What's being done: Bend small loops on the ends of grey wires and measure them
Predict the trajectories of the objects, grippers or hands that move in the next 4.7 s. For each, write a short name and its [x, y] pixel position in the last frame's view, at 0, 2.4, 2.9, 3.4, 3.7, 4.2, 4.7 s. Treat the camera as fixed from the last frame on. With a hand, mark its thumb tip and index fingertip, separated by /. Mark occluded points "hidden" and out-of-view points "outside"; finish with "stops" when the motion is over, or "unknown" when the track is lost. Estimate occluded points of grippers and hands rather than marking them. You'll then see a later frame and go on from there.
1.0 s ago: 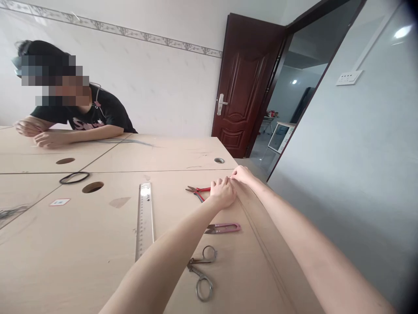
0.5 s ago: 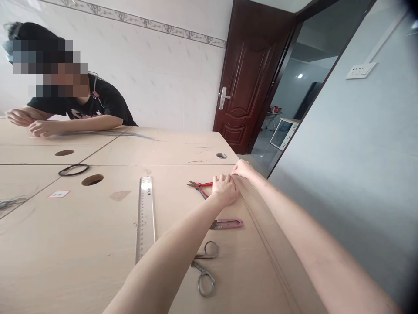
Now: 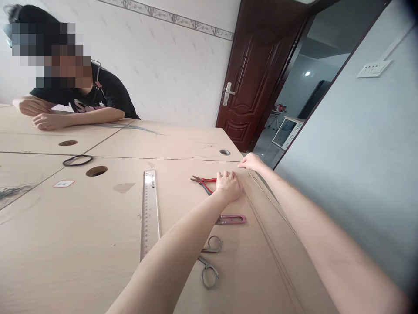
grey wire with looped end: [268, 237] [276, 255] [267, 250] [256, 256] stops
right hand: [238, 160]/[240, 157] [231, 168]/[232, 165] [224, 168]/[224, 166] [160, 243]/[162, 238] [133, 269]/[134, 258] [137, 265]/[134, 256] [138, 264]/[133, 256]

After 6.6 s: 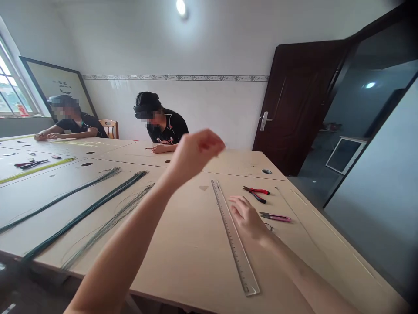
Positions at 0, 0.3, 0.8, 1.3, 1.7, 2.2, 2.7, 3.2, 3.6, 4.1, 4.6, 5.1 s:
grey wire with looped end: [196, 192] [250, 203] [240, 198] [239, 203] [237, 205] [234, 203] [236, 203] [237, 201] [234, 205] [236, 205] [234, 210] [233, 210]
left hand: [217, 139]/[216, 143] [241, 173]/[244, 180] [232, 178]/[243, 181] [231, 176]/[238, 177] [227, 179]/[238, 179] [227, 178]/[238, 180] [239, 171]/[245, 171] [242, 180]/[249, 189] [240, 182]/[244, 192] [242, 181]/[247, 191] [237, 183]/[241, 190] [238, 181]/[240, 187]
right hand: [231, 206]/[227, 201] [257, 168]/[249, 178] [248, 179]/[244, 185] [242, 181]/[239, 187] [241, 184]/[239, 192] [244, 187]/[242, 194] [251, 184]/[249, 189] [249, 180]/[248, 185] [251, 181]/[250, 188] [253, 182]/[250, 182] [250, 180]/[251, 188] [254, 193]/[257, 189]

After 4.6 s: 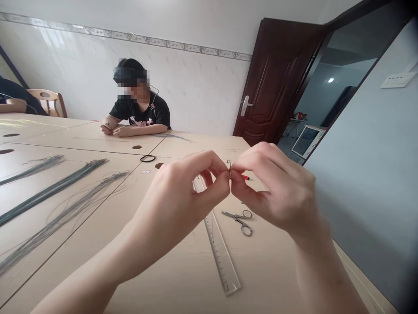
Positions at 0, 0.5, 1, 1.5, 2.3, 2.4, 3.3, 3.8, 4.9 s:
grey wire with looped end: [213, 218] [211, 218] [211, 216] [215, 208] [212, 209] [211, 209] [219, 222] [213, 171] [199, 194]
red and black pliers: [244, 178] [235, 178] [236, 165] [257, 142] [253, 160] [252, 160] [248, 156] [243, 153] [246, 151]
left hand: [217, 176]/[223, 186] [219, 173]/[221, 182] [220, 168]/[223, 181] [221, 155]/[221, 175] [220, 158]/[222, 178] [219, 159]/[222, 178] unknown
right hand: [236, 171]/[238, 183] [234, 180]/[237, 176] [232, 167]/[233, 166] [238, 154]/[236, 146] [250, 158]/[246, 158] [249, 158]/[246, 158] [241, 164]/[243, 166] [237, 161]/[234, 162] [240, 159]/[237, 158]

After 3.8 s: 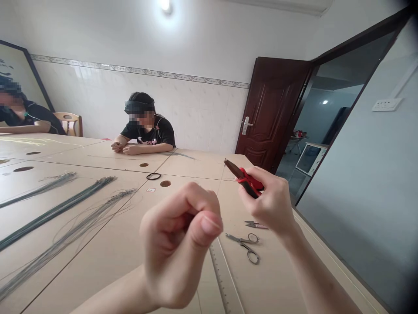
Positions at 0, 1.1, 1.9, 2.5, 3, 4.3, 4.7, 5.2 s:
grey wire with looped end: [221, 196] [208, 217] [224, 254] [225, 244] [226, 249] [223, 249] [208, 251] [187, 244]
red and black pliers: [246, 180] [248, 178] [232, 204] [236, 207] stops
clear plastic ruler: [219, 260] [219, 260] [219, 260] [219, 260] [219, 260] [219, 260] [219, 260] [214, 282]
left hand: [222, 212]/[214, 240] [214, 172]/[214, 187] [222, 194]/[235, 202] [225, 194]/[238, 204] [230, 195]/[240, 206] [223, 197]/[233, 207] [214, 184]/[222, 197] [194, 177]/[210, 190]
right hand: [241, 184]/[238, 186] [244, 182]/[240, 181] [230, 208]/[232, 202] [231, 179]/[224, 183] [245, 197]/[241, 201] [251, 197]/[249, 205] [218, 247]/[216, 251] outside

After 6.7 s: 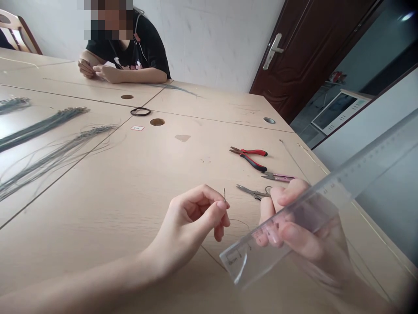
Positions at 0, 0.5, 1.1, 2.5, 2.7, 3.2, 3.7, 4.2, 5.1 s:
grey wire with looped end: [234, 274] [242, 278] [241, 278] [241, 282] stops
left hand: [228, 201]/[225, 218] [228, 212]/[225, 229] [225, 219]/[226, 241] [225, 227]/[231, 245] [224, 227]/[231, 247] [227, 225]/[231, 245] [226, 228]/[230, 249] stops
right hand: [284, 220]/[291, 209] [280, 221]/[279, 224] [274, 237]/[293, 230] [286, 233]/[290, 228] [287, 235]/[289, 228] [284, 235]/[290, 234] [286, 233]/[287, 225] [284, 233]/[288, 228] [285, 233]/[289, 228]

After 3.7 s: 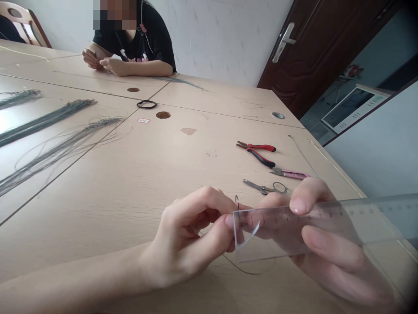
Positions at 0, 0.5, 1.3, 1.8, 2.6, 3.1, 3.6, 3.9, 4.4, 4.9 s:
grey wire with looped end: [252, 274] [252, 273] [252, 273] [253, 273] [253, 272] [255, 271] [264, 277] [264, 283] [264, 276] [263, 273]
clear plastic ruler: [347, 223] [347, 223] [347, 223] [348, 222] [349, 222] [375, 199] [245, 164] [233, 176] stops
left hand: [234, 217]/[239, 238] [233, 218]/[241, 238] [234, 219]/[239, 236] [234, 217]/[240, 236] [233, 218]/[240, 234] [224, 191]/[224, 210] [226, 189]/[225, 205] [228, 189]/[227, 206] [232, 217]/[237, 228] [247, 208]/[243, 224]
right hand: [300, 224]/[300, 216] [298, 224]/[302, 220] [299, 224]/[303, 220] [301, 227]/[302, 220] [301, 227]/[303, 223] [323, 174]/[306, 195] [251, 197]/[262, 211] [240, 199]/[255, 211] [245, 207]/[251, 220] [251, 216]/[257, 226]

